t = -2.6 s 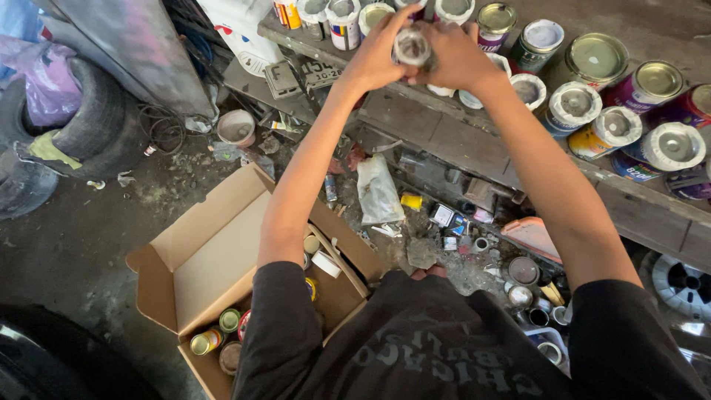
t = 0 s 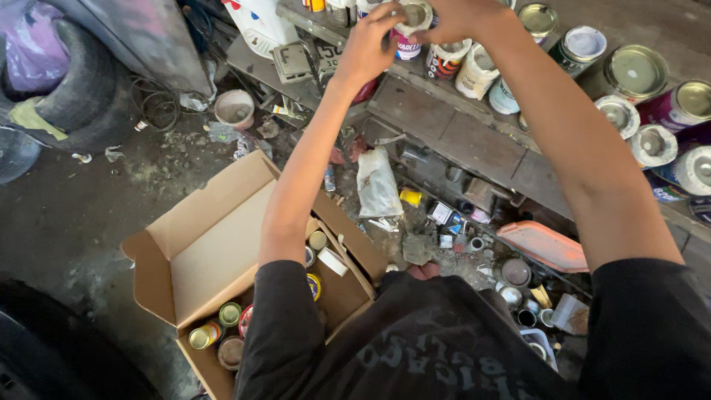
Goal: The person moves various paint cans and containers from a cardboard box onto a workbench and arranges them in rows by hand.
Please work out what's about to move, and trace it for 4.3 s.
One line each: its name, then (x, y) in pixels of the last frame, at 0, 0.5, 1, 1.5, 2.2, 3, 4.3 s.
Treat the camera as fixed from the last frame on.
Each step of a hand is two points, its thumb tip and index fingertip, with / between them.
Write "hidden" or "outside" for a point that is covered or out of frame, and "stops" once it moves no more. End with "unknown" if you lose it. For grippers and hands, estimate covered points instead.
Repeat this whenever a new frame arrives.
small gray can with white rim: (341, 10) (341, 10) (341, 10) outside outside outside outside
white can with pink and navy label: (372, 11) (374, 6) (371, 10) (363, 26) (373, 20) stops
white and purple clear-coat can: (411, 28) (409, 30) (403, 30) (405, 43) (405, 43) (402, 37) (408, 33)
left hand: (394, 39)/(404, 17) (373, 24)/outside outside outside (349, 15)/outside (342, 19)/outside (375, 36)/outside
right hand: (411, 47)/(417, 8) (408, 43)/(426, 4) (399, 43)/outside (358, 30)/outside (369, 36)/outside (395, 55)/(402, 11) (448, 83)/(465, 21)

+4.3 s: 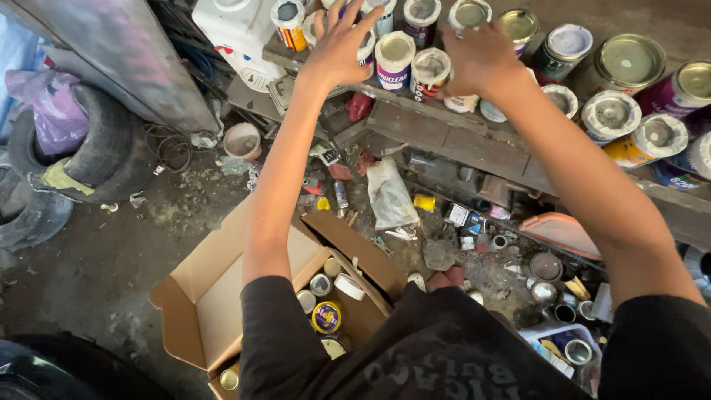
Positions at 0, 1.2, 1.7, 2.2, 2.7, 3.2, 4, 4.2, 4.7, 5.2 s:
light blue can with white rim: (497, 107) (516, 103) (526, 103) (530, 101) (507, 98) (490, 95) stops
small yellow can with white rim: (558, 103) (558, 103) (604, 127) (598, 115) (569, 114) (563, 122) (535, 112) stops
blue can with wide white rim: (608, 119) (608, 119) (608, 119) (646, 124) (663, 126) (640, 134) (590, 126) (582, 124) (567, 122) (567, 122)
wide dark blue can with white rim: (689, 164) (689, 164) (689, 164) (689, 164) (689, 164) (689, 164) (704, 162) (708, 162) outside outside
left hand: (363, 68)/(383, 8) (462, 114)/(490, 62) (485, 122)/(516, 69) (533, 131)/(575, 70) (542, 135)/(570, 87) (560, 149)/(604, 95) (644, 169)/(691, 120) (652, 171)/(697, 120) (693, 181)/outside (701, 188)/outside
right hand: (444, 103)/(452, 40) (499, 123)/(510, 74) (526, 140)/(547, 60) (555, 142)/(582, 82) (587, 147)/(619, 92) (599, 159)/(635, 95) (663, 181)/(706, 127) (678, 185)/outside outside outside

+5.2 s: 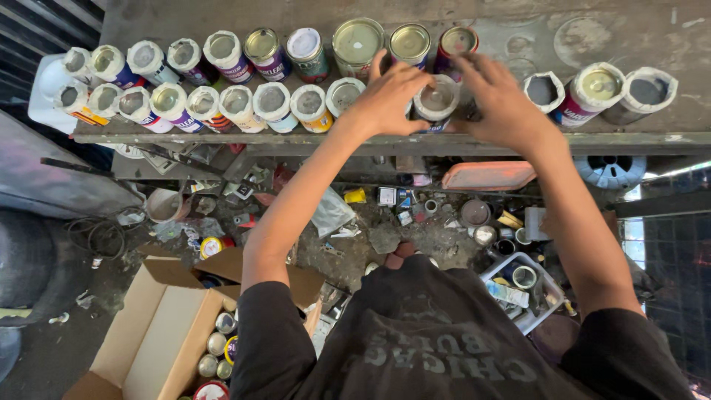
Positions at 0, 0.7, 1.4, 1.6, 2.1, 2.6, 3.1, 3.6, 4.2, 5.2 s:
dark purple can with white rim: (496, 96) (488, 95) (481, 95) (483, 100) (487, 100) (491, 100) stops
dark can with white rim and black top: (542, 93) (542, 93) (542, 93) (521, 99) (530, 96) (529, 104) hidden hidden hidden (545, 98)
magenta can with white rim and gold lid: (590, 93) (590, 93) (590, 93) (590, 93) (590, 93) (587, 100) (584, 98) (570, 101) (566, 102) (575, 118)
left hand: (426, 127)/(431, 79) (481, 117)/(505, 63) (473, 115)/(498, 65) (474, 124)/(507, 63) (517, 117)/(548, 65) (518, 124)/(548, 74) (585, 115)/(620, 58) (577, 113)/(604, 64) (572, 114)/(598, 67) (641, 115)/(695, 73)
right hand: (452, 132)/(459, 59) (486, 125)/(507, 70) (481, 125)/(500, 75) (497, 125)/(519, 65) (525, 126)/(555, 77) (544, 137)/(583, 64) (583, 123)/(634, 77) (579, 125)/(623, 78) (586, 137)/(633, 72) (640, 130)/(683, 75)

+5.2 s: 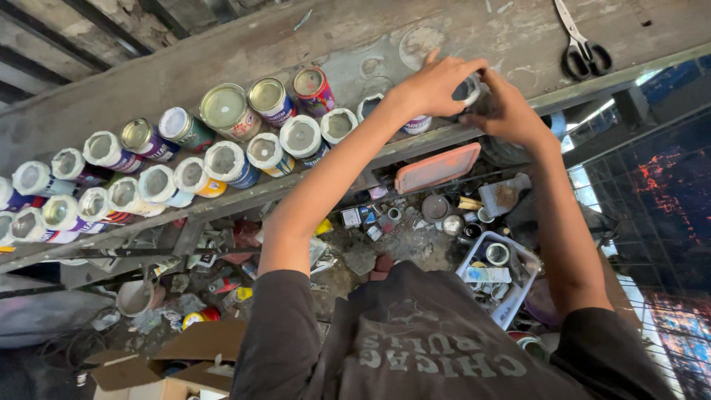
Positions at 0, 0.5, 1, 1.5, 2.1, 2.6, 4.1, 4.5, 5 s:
red can with rusty lid: (313, 90) (313, 90) (313, 90) (313, 90) (313, 90) (327, 94) (295, 94) stops
wide purple can with gold lid: (272, 101) (272, 101) (272, 101) (272, 101) (272, 101) (284, 107) (208, 136) stops
large olive-gold tin: (229, 112) (229, 112) (229, 112) (229, 112) (229, 112) (229, 112) (224, 117) (215, 128) (211, 129)
left hand: (464, 107)/(486, 61) (459, 117)/(476, 59) (462, 120)/(476, 66) (466, 122)/(472, 69) (243, 157)/(237, 136) (273, 134)/(266, 81) (209, 141)/(207, 96) (209, 157)/(192, 113) (214, 157)/(194, 115)
right hand: (458, 124)/(470, 69) (459, 123)/(472, 78) (461, 126)/(474, 80) (458, 130)/(469, 90) (408, 118)/(410, 67) (294, 118)/(272, 75) (253, 122)/(219, 78) (216, 156)/(189, 113) (232, 152)/(201, 117)

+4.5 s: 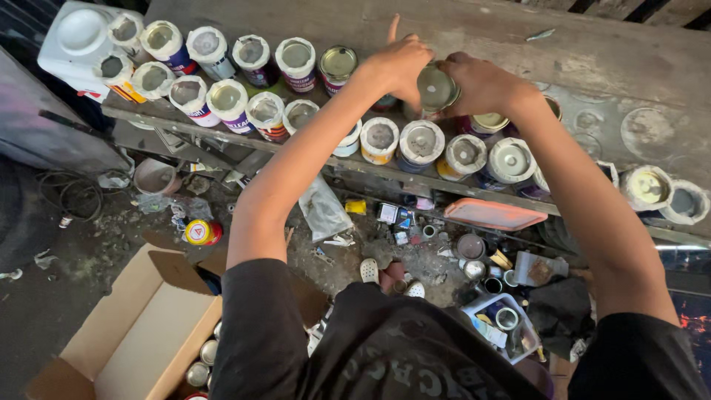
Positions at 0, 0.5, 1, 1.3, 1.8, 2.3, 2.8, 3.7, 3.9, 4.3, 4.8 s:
dark green can with pale lid: (383, 102) (386, 93) (388, 84) (388, 88) (389, 88) (385, 86) (372, 79) (372, 85) stops
left hand: (413, 115)/(423, 61) (427, 121)/(429, 67) (382, 99)/(404, 62) (376, 102)/(386, 79) (378, 108)/(394, 74) (375, 112)/(405, 63) (334, 77)/(352, 46) (297, 78)/(319, 36) (298, 62)/(316, 44) (293, 68)/(314, 48) (290, 77)/(313, 46)
right hand: (439, 124)/(436, 65) (452, 128)/(441, 75) (459, 111)/(443, 51) (432, 110)/(425, 61) (413, 109)/(413, 77) (411, 107)/(412, 76) (372, 104)/(366, 56) (335, 94)/(328, 41) (328, 99)/(324, 53) (334, 94)/(326, 52) (333, 94)/(326, 52)

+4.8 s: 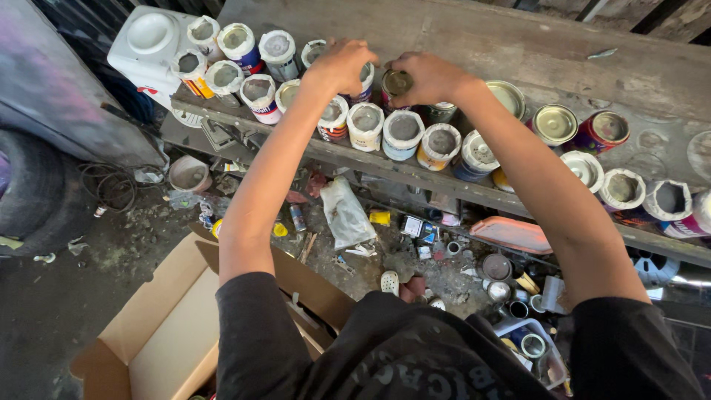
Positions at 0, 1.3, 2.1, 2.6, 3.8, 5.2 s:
small orange and white can: (193, 72) (193, 72) (193, 72) (193, 72) (191, 93) (170, 82)
slim purple can with gold lid: (397, 86) (384, 109) stops
purple can with white rim: (361, 81) (342, 74) (345, 95) stops
small dark can with white rim: (315, 56) (313, 65) (309, 67) (310, 72) (300, 89) (300, 89)
left hand: (350, 89)/(375, 62) (303, 76)/(325, 51) (267, 66)/(285, 40) (248, 50)/(262, 20) (213, 99)/(215, 45) (171, 100)/(160, 49)
right hand: (394, 108)/(389, 68) (342, 91)/(344, 56) (309, 81)/(307, 50) (302, 74)/(306, 40) (329, 69)/(333, 23) (318, 93)/(307, 44)

